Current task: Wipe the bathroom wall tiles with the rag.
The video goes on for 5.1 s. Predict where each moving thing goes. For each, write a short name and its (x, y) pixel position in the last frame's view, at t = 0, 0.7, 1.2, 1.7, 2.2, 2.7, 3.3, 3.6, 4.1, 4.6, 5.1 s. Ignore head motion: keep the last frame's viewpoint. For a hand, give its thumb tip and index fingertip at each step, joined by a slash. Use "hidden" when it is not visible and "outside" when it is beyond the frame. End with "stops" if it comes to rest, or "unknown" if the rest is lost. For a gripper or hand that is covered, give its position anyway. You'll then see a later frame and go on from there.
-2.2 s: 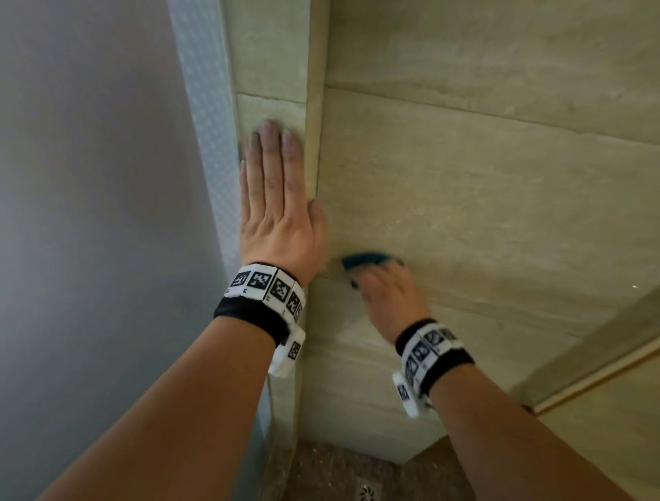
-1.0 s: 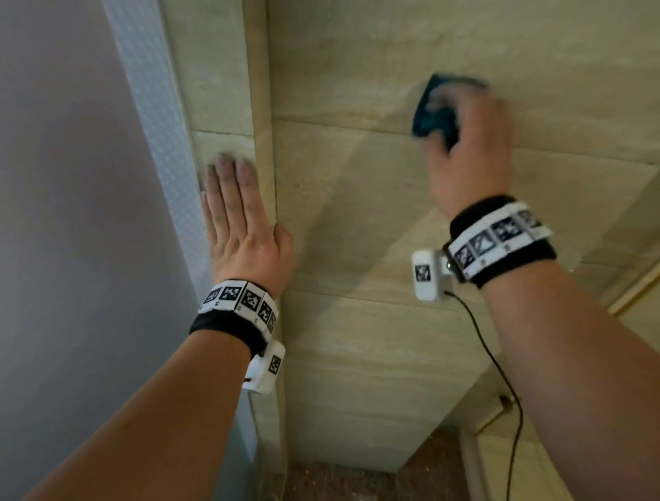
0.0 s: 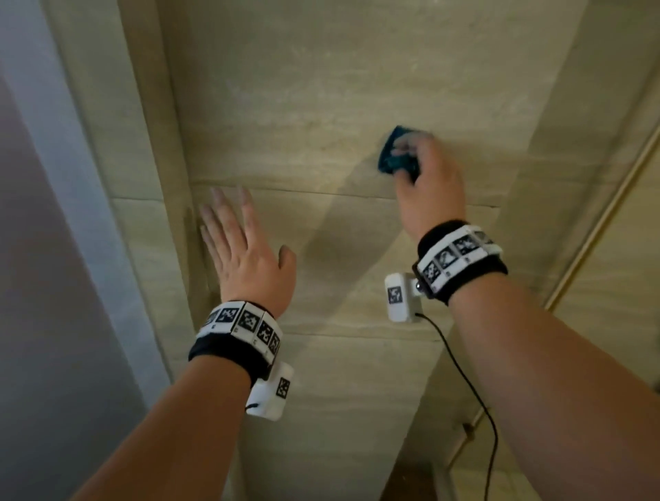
teal rag: (399, 153) (499, 203) (446, 236) (426, 301) (398, 309) (382, 353) (412, 345) (425, 350) (436, 332) (436, 337) (429, 349)
left hand: (284, 249)/(237, 190) (359, 220)/(331, 165) (361, 235)/(326, 202) (354, 245)/(320, 212) (316, 306)/(297, 276) (320, 344)/(299, 315) (332, 341)/(299, 318) stops
right hand: (401, 174)/(394, 149) (492, 217)/(503, 194) (439, 256)/(436, 237) (421, 317)/(418, 299) (392, 318)/(395, 299) (383, 365)/(379, 349) (411, 348)/(421, 335) (424, 353)/(439, 343) (440, 332)/(458, 327) (442, 336)/(459, 332) (434, 345)/(450, 341)

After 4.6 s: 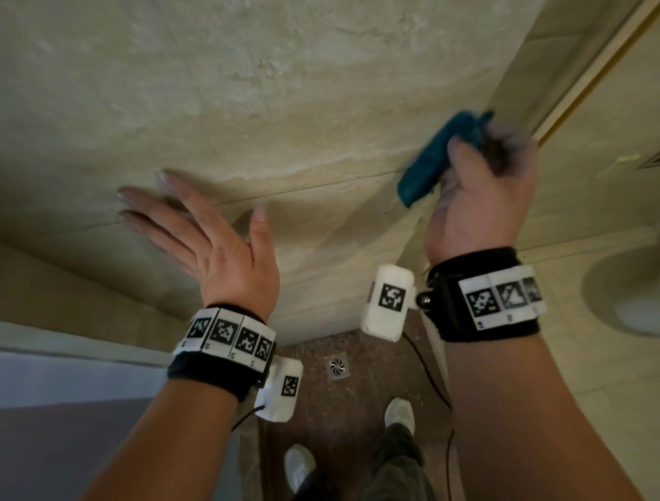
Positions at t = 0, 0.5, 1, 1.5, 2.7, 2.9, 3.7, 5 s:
teal rag: (438, 157) (424, 181) (410, 208) (345, 222) (324, 243) (325, 247) (164, 218) (150, 306)
left hand: (258, 206)/(170, 184) (259, 205)/(169, 182) (255, 211)/(172, 183) (233, 232)/(154, 201) (214, 255)/(128, 230) (177, 243)/(74, 207) (127, 312)/(61, 279) (72, 393)/(48, 362)
right hand: (451, 152)/(482, 138) (434, 172)/(463, 158) (419, 203)/(442, 188) (346, 236)/(332, 220) (343, 253)/(310, 237) (341, 248)/(310, 230) (186, 212)/(136, 187) (165, 326)/(140, 298)

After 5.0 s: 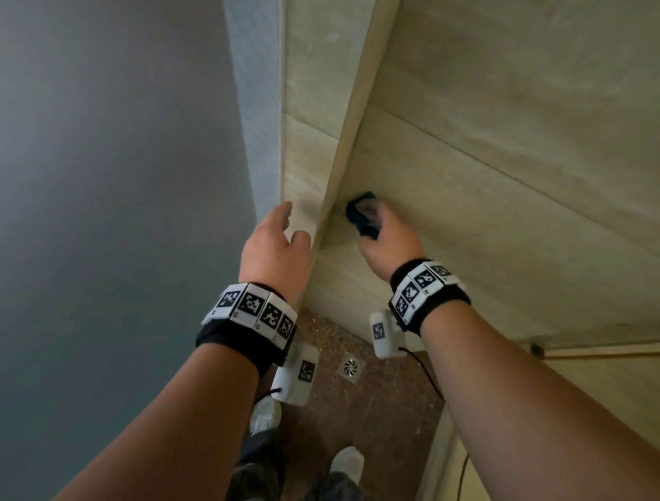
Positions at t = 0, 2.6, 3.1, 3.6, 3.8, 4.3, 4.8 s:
teal rag: (361, 214) (611, 339) outside (631, 336) outside outside outside
right hand: (361, 236)/(356, 203) (613, 356)/(639, 337) outside (656, 338)/outside outside outside outside

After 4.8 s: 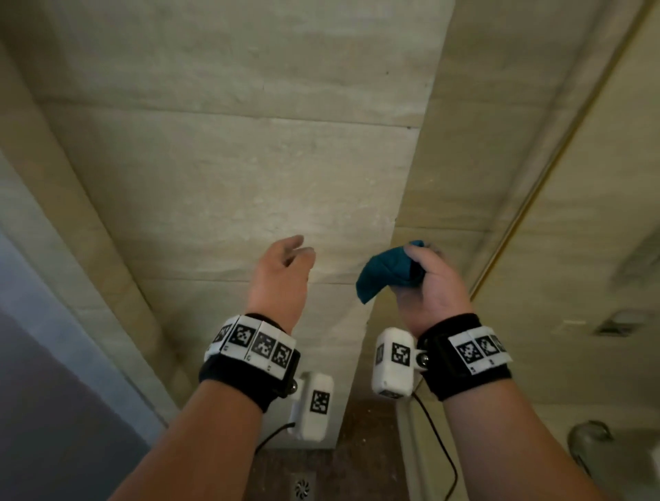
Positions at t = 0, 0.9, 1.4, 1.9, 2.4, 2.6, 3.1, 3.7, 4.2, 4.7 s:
teal rag: (390, 271) (457, 256) (440, 215) (461, 192) (559, 38) outside outside outside outside outside
left hand: (311, 248)/(302, 235) (434, 267)/(424, 260) (435, 202)/(444, 209) (441, 180)/(448, 180) outside/(556, 37) outside outside outside outside outside
right hand: (403, 251)/(412, 243) (524, 222)/(538, 221) (472, 213)/(477, 190) (484, 191)/(491, 164) (556, 33)/outside outside outside outside outside outside

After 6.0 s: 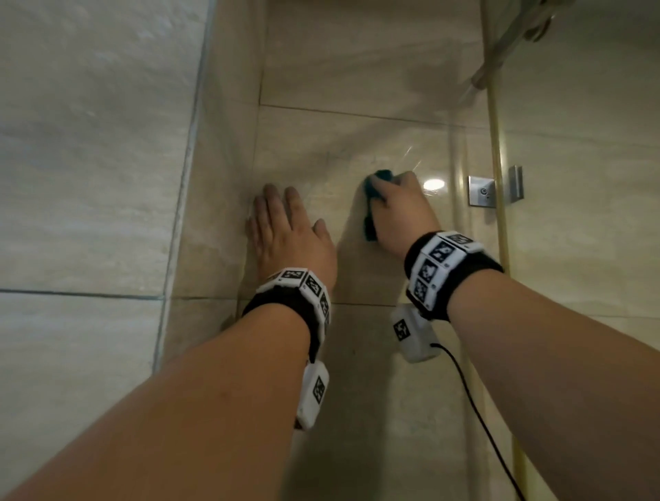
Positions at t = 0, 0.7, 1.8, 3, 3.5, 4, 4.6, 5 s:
teal rag: (375, 200) (413, 165) (339, 140) (300, 137) (444, 141) (333, 151) (436, 138) (376, 141)
left hand: (317, 223)/(287, 190) (321, 223)/(285, 187) (313, 188)/(281, 156) (321, 199)/(286, 155) (304, 191)/(285, 156) (312, 191)/(285, 157) (319, 186)/(286, 157) (345, 149)/(329, 67)
right hand: (378, 198)/(371, 182) (418, 177)/(411, 168) (346, 152)/(333, 128) (300, 155)/(298, 137) (451, 159)/(448, 138) (336, 172)/(324, 140) (440, 163)/(434, 128) (373, 168)/(370, 134)

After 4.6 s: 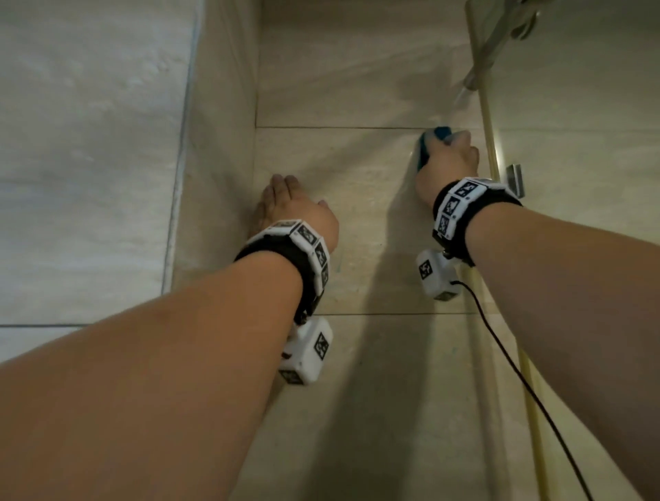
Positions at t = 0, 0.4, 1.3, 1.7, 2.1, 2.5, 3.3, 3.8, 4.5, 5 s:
teal rag: (430, 144) (370, 152) (268, 196) (357, 155) (292, 148) (312, 152) (304, 150) (273, 198) (268, 251) (281, 218)
left hand: (316, 201)/(283, 175) (333, 165)/(312, 89) (190, 167)/(166, 30) (180, 164)/(164, 29) (182, 155)/(163, 29) (175, 165)/(160, 33) (191, 168)/(166, 35) (180, 176)/(164, 48) (182, 179)/(163, 58) (179, 177)/(162, 57)
right hand: (436, 168)/(428, 134) (368, 178)/(364, 145) (272, 220)/(261, 185) (360, 176)/(357, 147) (295, 176)/(287, 140) (320, 173)/(310, 140) (310, 179)/(303, 142) (279, 220)/(263, 184) (278, 269)/(252, 235) (291, 239)/(272, 204)

